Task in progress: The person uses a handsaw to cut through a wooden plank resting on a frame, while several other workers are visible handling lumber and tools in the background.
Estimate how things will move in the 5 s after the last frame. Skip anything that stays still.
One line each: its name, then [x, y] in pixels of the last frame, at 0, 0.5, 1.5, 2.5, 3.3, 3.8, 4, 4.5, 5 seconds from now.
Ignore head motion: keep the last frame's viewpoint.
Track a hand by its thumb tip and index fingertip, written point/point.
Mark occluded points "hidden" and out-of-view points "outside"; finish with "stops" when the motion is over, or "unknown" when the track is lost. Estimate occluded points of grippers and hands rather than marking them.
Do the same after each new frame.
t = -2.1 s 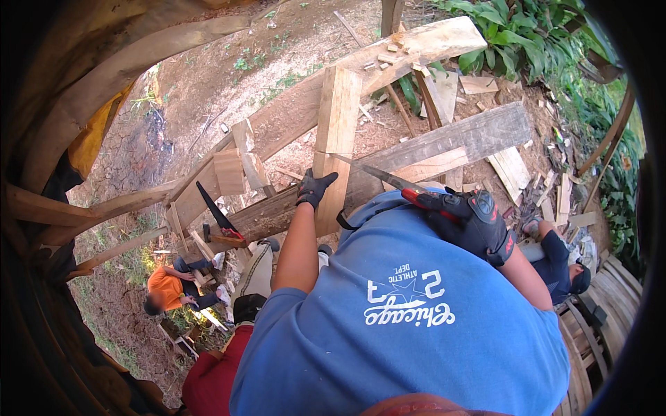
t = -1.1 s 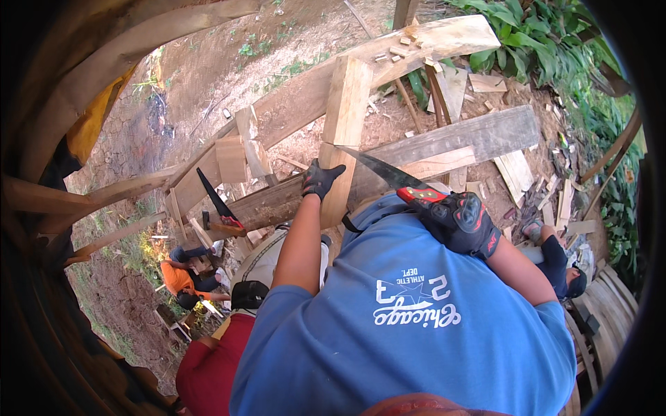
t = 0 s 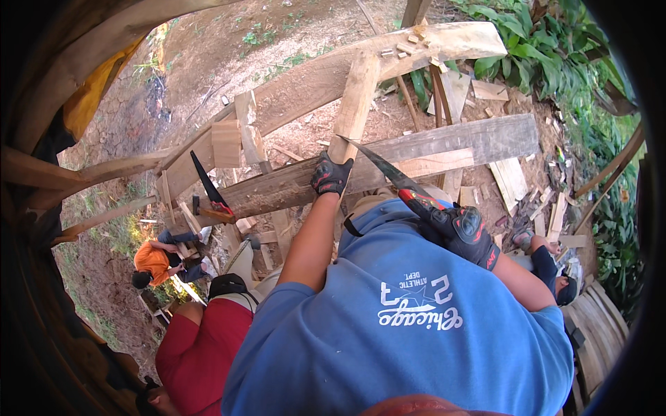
handsaw with red handle and blue blade: [396, 177] [386, 177] [377, 163] [383, 165] [356, 145] stops
thick pale wooden plank with saw cut: [347, 138] [351, 138] [354, 141] [355, 141] [362, 143] [357, 138] [357, 135] [360, 142] [358, 141]
left hand: [352, 162]/[329, 157] [356, 161]/[334, 157] [359, 162]/[339, 158] [359, 164]/[339, 161] [363, 168]/[342, 160] [361, 160]/[342, 157] [361, 160]/[342, 156] [361, 162]/[346, 157] [360, 161]/[340, 155]
right hand: [428, 229]/[411, 199] [409, 229]/[389, 192] [424, 228]/[407, 196] [410, 198]/[396, 164] [372, 160]/[360, 143] [362, 153]/[362, 136] [364, 150]/[362, 135] [369, 155]/[357, 141] [372, 155]/[361, 141]

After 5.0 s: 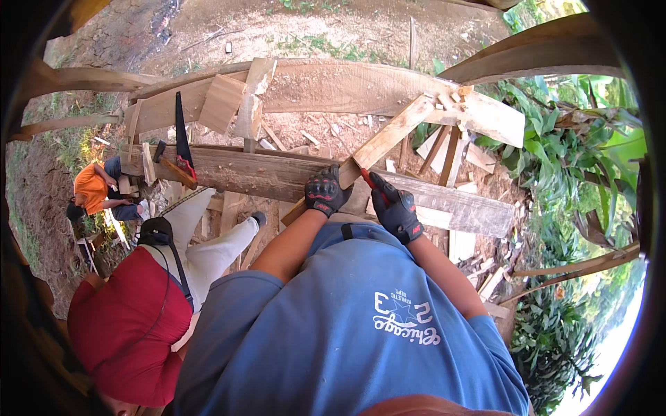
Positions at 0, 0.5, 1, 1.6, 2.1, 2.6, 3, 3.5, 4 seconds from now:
handsaw with red handle and blue blade: [365, 173] [341, 150] [352, 159] [339, 160] [355, 167] [341, 179] [331, 174] [333, 158] [343, 166]
right hand: [375, 192]/[371, 174] [346, 147]/[351, 148] [386, 191]/[379, 170] [364, 177]/[362, 161] [390, 214]/[389, 189] [376, 204]/[368, 184] [359, 189]/[352, 174] [342, 169]/[347, 159] [371, 196]/[369, 174]

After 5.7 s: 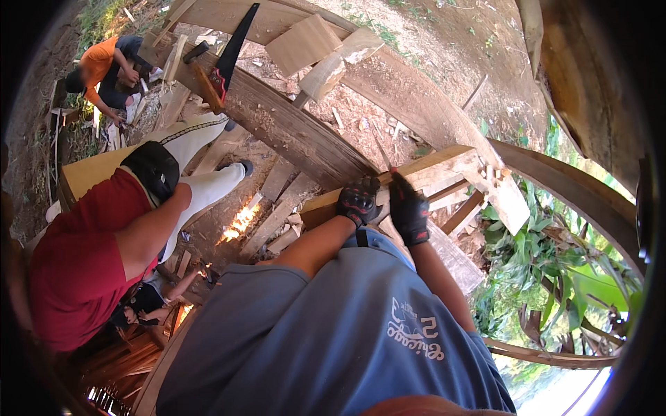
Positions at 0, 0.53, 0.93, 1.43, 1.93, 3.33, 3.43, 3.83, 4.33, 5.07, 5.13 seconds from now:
handsaw with red handle and blue blade: [388, 164] [389, 168] [392, 169] [391, 173] [417, 221] [395, 179] [396, 177] [397, 171] [418, 211] [415, 220] [414, 214]
thick pale wooden plank with saw cut: [388, 184] [393, 182] [393, 180] [398, 177] [393, 179] [394, 180] stops
right hand: [393, 188]/[395, 173] [407, 211]/[407, 194] [408, 215]/[412, 197] [410, 188]/[413, 180] [439, 266]/[445, 245] [416, 204]/[415, 189] [414, 216]/[416, 201] [407, 226]/[416, 210] [438, 238]/[445, 220] [436, 266]/[438, 244] [433, 253]/[432, 233]

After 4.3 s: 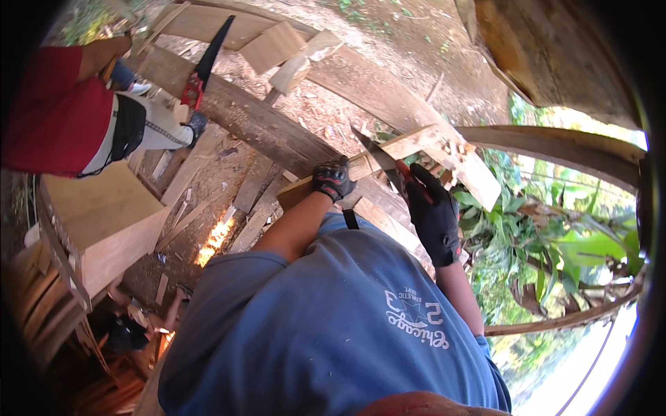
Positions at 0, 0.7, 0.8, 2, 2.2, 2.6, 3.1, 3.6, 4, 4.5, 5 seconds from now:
handsaw with red handle and blue blade: [387, 164] [385, 174] [383, 170] [373, 153] [372, 161] [383, 163] [402, 167] [434, 174] [476, 246] [441, 249] [448, 248]
thick pale wooden plank with saw cut: [369, 162] [366, 162] [366, 162] [358, 169] [356, 170] [367, 153] [374, 160] [355, 165] [362, 167] [354, 158] [360, 163]
left hand: [354, 179]/[342, 165] [352, 180]/[347, 158] [352, 182]/[348, 159] [346, 196]/[343, 165] [345, 191]/[341, 165] [342, 184]/[334, 159] [343, 188]/[343, 164] [330, 179]/[332, 158] [345, 182]/[339, 153] [337, 170]/[329, 146] [336, 162]/[322, 155]
right hand: [411, 186]/[414, 171] [415, 213]/[412, 192] [409, 203]/[404, 183] [373, 183]/[375, 162] [366, 193]/[368, 173] [361, 156]/[360, 149] [352, 140]/[352, 137] [399, 229]/[404, 211] [447, 272]/[456, 262] [403, 246]/[413, 241] [418, 148]/[439, 139]

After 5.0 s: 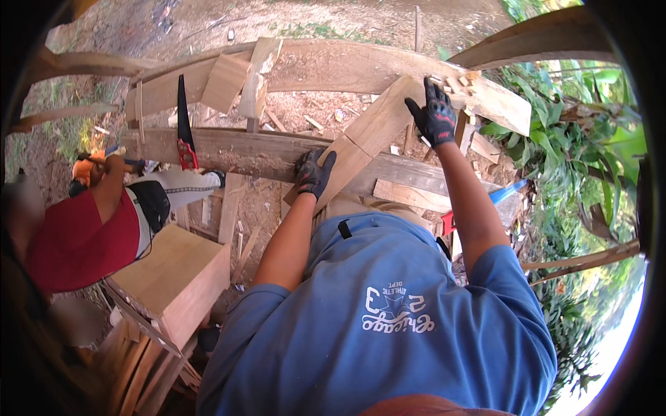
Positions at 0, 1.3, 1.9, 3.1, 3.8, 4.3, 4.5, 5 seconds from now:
thick pale wooden plank with saw cut: [358, 146] [366, 155] [369, 157] [366, 161] [401, 208] [402, 207] stops
left hand: [335, 155]/[322, 152] [283, 158]/[280, 166] [283, 157]/[281, 166] [283, 158]/[280, 167] [370, 116]/[352, 105] [434, 126]/[425, 109] [430, 120]/[421, 108] [430, 123]/[421, 110]
right hand: [409, 102]/[428, 82] [443, 114]/[445, 122] [441, 114]/[446, 129] [452, 117]/[451, 136] [458, 273]/[447, 267] [406, 278]/[401, 270] [407, 275]/[393, 271] [409, 272]/[395, 268]

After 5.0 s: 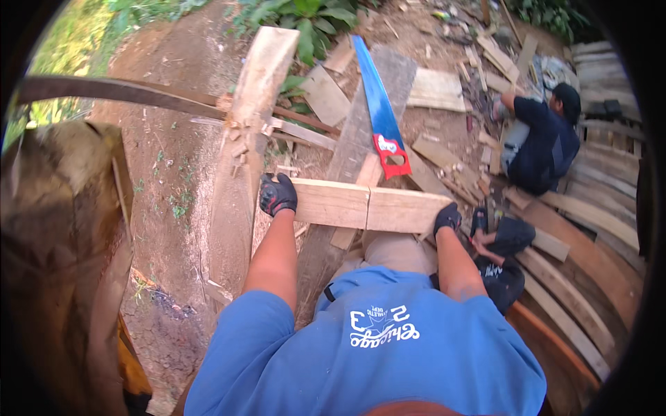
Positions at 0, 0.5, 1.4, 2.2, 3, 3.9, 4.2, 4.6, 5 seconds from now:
thick pale wooden plank with saw cut: [367, 208] [381, 201] [369, 197] [372, 173] [375, 172] [375, 170] [397, 193] [382, 169] [381, 173]
left hand: [282, 173]/[272, 176] [273, 155]/[270, 161] [278, 153]/[276, 158] [286, 106]/[279, 114] [297, 94]/[289, 103] [294, 98]/[274, 105] [289, 88]/[275, 104] [318, 92]/[292, 106] [290, 112]/[282, 120]
right hand: [456, 201]/[449, 210] [469, 200]/[464, 206] [452, 201]/[445, 209] [453, 188]/[444, 197] [448, 192]/[437, 200] [449, 181]/[439, 191] [483, 200]/[470, 203] [453, 179]/[442, 194] [459, 185]/[450, 194]

